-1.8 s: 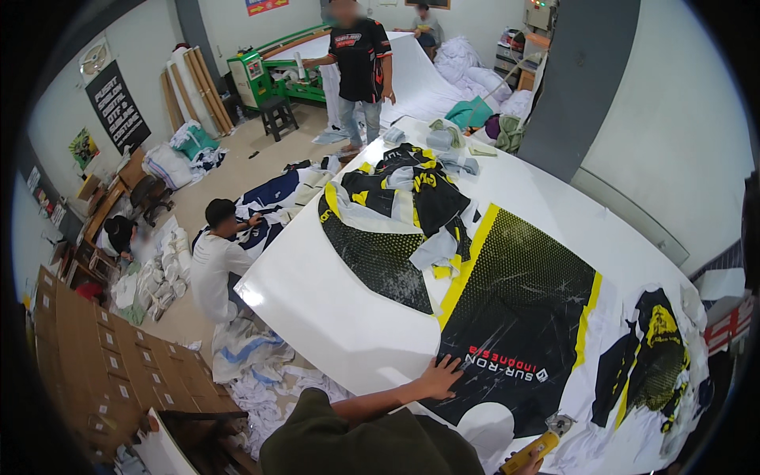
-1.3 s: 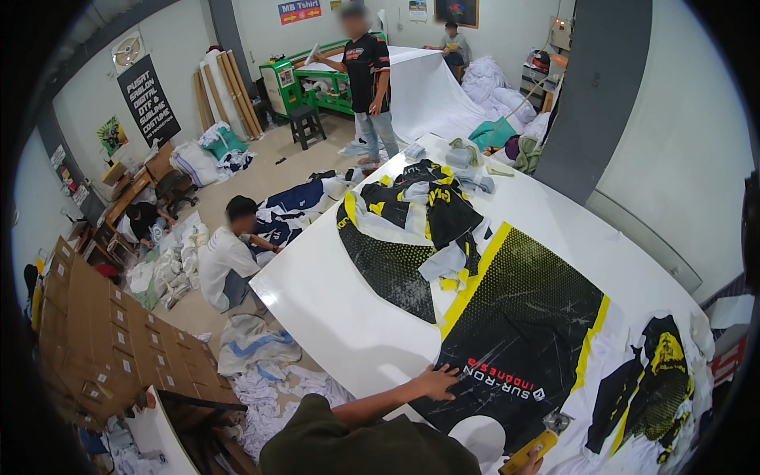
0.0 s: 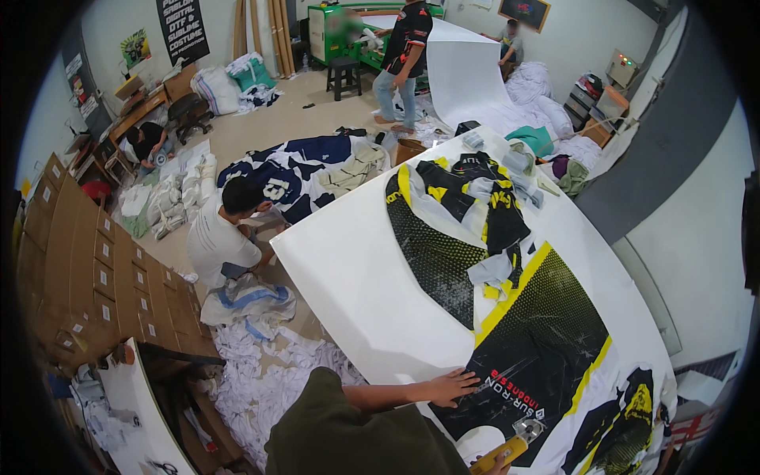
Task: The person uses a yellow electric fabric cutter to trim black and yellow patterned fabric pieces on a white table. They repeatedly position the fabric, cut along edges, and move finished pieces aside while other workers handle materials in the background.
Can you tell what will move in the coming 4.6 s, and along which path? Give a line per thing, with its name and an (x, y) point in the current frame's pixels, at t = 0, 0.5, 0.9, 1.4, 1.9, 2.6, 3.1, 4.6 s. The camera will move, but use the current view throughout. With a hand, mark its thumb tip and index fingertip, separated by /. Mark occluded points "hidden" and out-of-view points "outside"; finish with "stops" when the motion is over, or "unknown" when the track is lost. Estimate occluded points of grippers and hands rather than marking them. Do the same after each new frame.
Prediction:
yellow electric fabric cutter: (512, 448) (502, 443) (504, 438) (517, 448) (539, 456) (565, 447) (561, 456) (519, 473)
black and yellow Sur-Ron jersey panel: (536, 350) (536, 350) (536, 350) (536, 350) (536, 350) (524, 356) (509, 336) (524, 342)
left hand: (453, 407)/(476, 388) (461, 401)/(472, 387) (460, 401)/(472, 387) (457, 396)/(468, 383) (440, 391)/(452, 376) (558, 345)/(566, 328) (585, 307)/(585, 291) (498, 419)/(511, 379)
right hand: (500, 454)/(500, 452) (490, 447)/(493, 446) (489, 447)/(496, 444) (504, 456)/(507, 454) (535, 464)/(533, 463) (562, 454)/(560, 452) (561, 460)/(556, 464) outside

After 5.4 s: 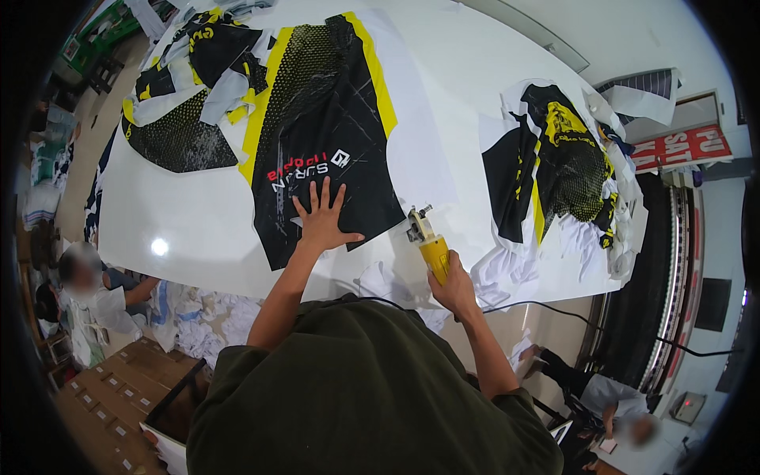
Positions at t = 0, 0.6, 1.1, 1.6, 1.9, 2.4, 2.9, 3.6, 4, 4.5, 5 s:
yellow electric fabric cutter: (432, 248) (428, 231) (416, 203) (407, 174) (406, 162) (415, 143) (458, 128) (418, 245) (397, 242) (399, 215) (401, 159)
black and yellow Sur-Ron jersey panel: (323, 131) (323, 131) (323, 131) (323, 131) (323, 131) (323, 131) (328, 127) (316, 149) (320, 155) stops
right hand: (432, 273)/(449, 258) (429, 256)/(445, 237) (416, 228)/(434, 213) (402, 197)/(423, 189) (396, 181)/(420, 179) (402, 154)/(428, 156) (443, 129)/(469, 139) (414, 269)/(438, 253) (390, 266)/(412, 254) (390, 238)/(412, 229) (393, 181)/(414, 174)

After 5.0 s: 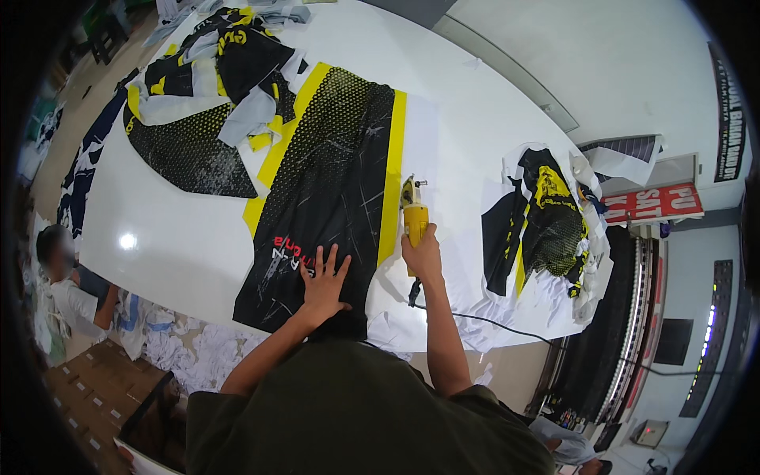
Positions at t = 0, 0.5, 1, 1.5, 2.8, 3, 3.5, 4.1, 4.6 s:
yellow electric fabric cutter: (416, 216) (419, 162) (420, 120) (427, 120) (453, 288) (444, 278) (464, 296) (502, 354) (503, 344)
black and yellow Sur-Ron jersey panel: (329, 190) (329, 190) (329, 190) (329, 190) (105, 101) (98, 127) (155, 54) (215, 84) (215, 84)
black and yellow jersey panel with round logo: (551, 220) (551, 220) (551, 220) (551, 220) (551, 220) (551, 220) (551, 220) (551, 220) (515, 221)
black ebike land sleeve piece: (502, 243) (502, 243) (502, 243) (502, 243) (502, 243) (502, 243) (502, 243) (502, 243) (434, 178)
right hand: (406, 236)/(425, 232) (410, 179)/(428, 176) (412, 134)/(432, 132) (418, 133)/(435, 132) (448, 298)/(453, 293) (439, 290)/(445, 285) (453, 304)/(460, 302) (493, 357)/(494, 359) (495, 346)/(496, 350)

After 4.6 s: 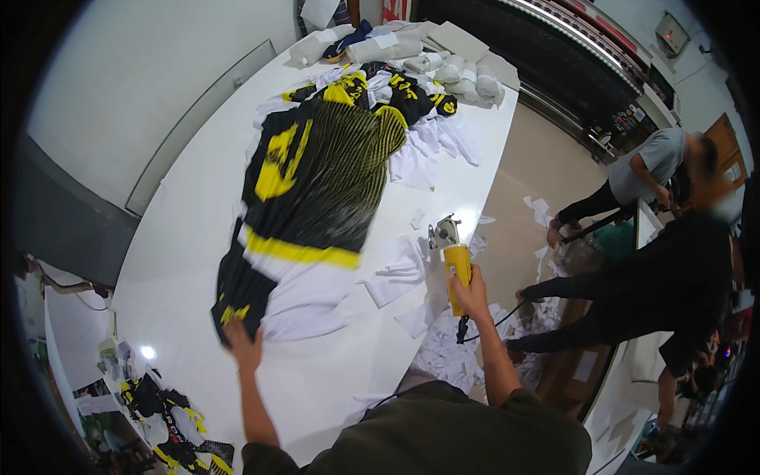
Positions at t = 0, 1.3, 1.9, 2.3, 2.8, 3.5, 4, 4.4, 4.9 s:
yellow electric fabric cutter: (456, 260) (388, 248) (388, 248) (388, 248) (388, 248) (388, 248) (389, 240) (395, 231) (387, 323)
black and yellow jersey panel with round logo: (321, 180) (234, 336) (291, 319) (167, 219) (237, 231) (253, 228) stops
black ebike land sleeve piece: (243, 291) (182, 412) (242, 465) (140, 399) (144, 343) (184, 338) stops
left hand: (262, 329)/(234, 317) (222, 471)/outside outside unknown
right hand: (452, 276)/(464, 267) (316, 354)/(297, 345) (293, 218)/(281, 210) (229, 16)/(231, 2) (349, 164)/(331, 155) (320, 296)/(304, 281) (395, 257)/(417, 243) (387, 237)/(398, 238) (393, 344)/(397, 326)

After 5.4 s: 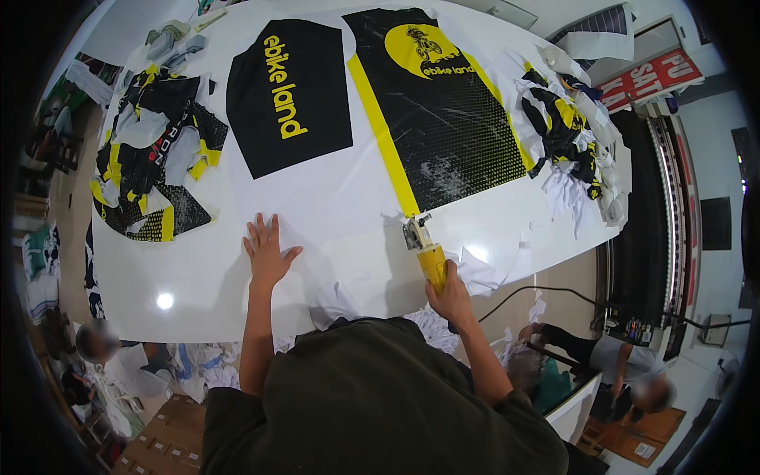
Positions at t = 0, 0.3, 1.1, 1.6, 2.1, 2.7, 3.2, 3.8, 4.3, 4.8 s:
yellow electric fabric cutter: (430, 258) (429, 244) (411, 191) (396, 150) (382, 110) (366, 74) (383, 85) (528, 217) (461, 123) (493, 175)
black and yellow jersey panel with round logo: (436, 107) (436, 107) (436, 107) (436, 107) (436, 107) (436, 107) (436, 107) (436, 107) (436, 107) (430, 124)
black ebike land sleeve piece: (287, 95) (287, 95) (287, 95) (287, 95) (287, 95) (287, 95) (287, 95) (287, 95) (287, 95) (286, 161)
right hand: (430, 284)/(447, 264) (427, 269)/(444, 251) (411, 216)/(427, 200) (396, 173)/(412, 159) (380, 130)/(396, 117) (361, 87)/(380, 77) (380, 95)/(396, 92) (538, 232)/(517, 217) (457, 129)/(459, 127) (490, 183)/(495, 181)

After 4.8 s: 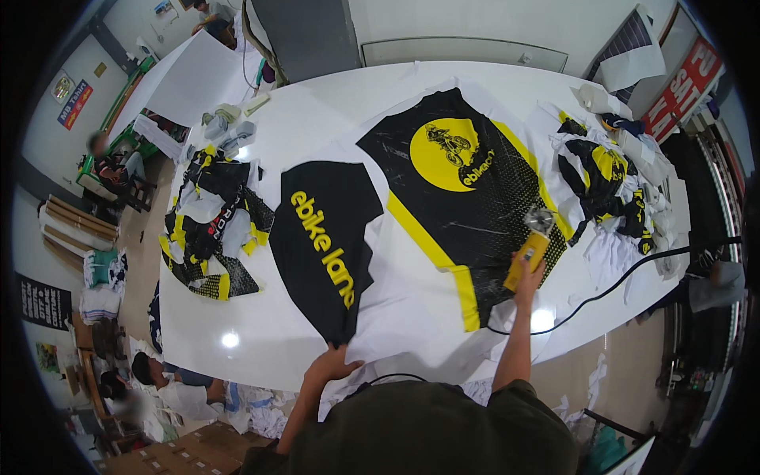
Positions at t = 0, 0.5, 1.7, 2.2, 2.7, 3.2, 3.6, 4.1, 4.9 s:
yellow electric fabric cutter: (531, 247) (538, 273) (429, 267) (430, 252) (428, 234) (421, 216) (414, 203) (398, 191) (370, 177)
black and yellow jersey panel with round logo: (465, 199) (478, 209) stops
black ebike land sleeve piece: (323, 243) (342, 273) (336, 271) stops
left hand: (361, 363)/(345, 345) (359, 318)/(333, 300) (378, 303)/(378, 280) (375, 307)/(377, 279) (370, 302)/(374, 280) (364, 304)/(371, 280) (362, 306)/(370, 281) (361, 311)/(369, 284) (364, 313)/(370, 285)
right hand: (524, 258)/(532, 253) (529, 286)/(541, 276) (419, 289)/(441, 281) (423, 277)/(444, 265) (430, 260)/(445, 244) (427, 242)/(441, 220) (426, 228)/(432, 204) (413, 214)/(416, 185) (383, 195)/(385, 169)

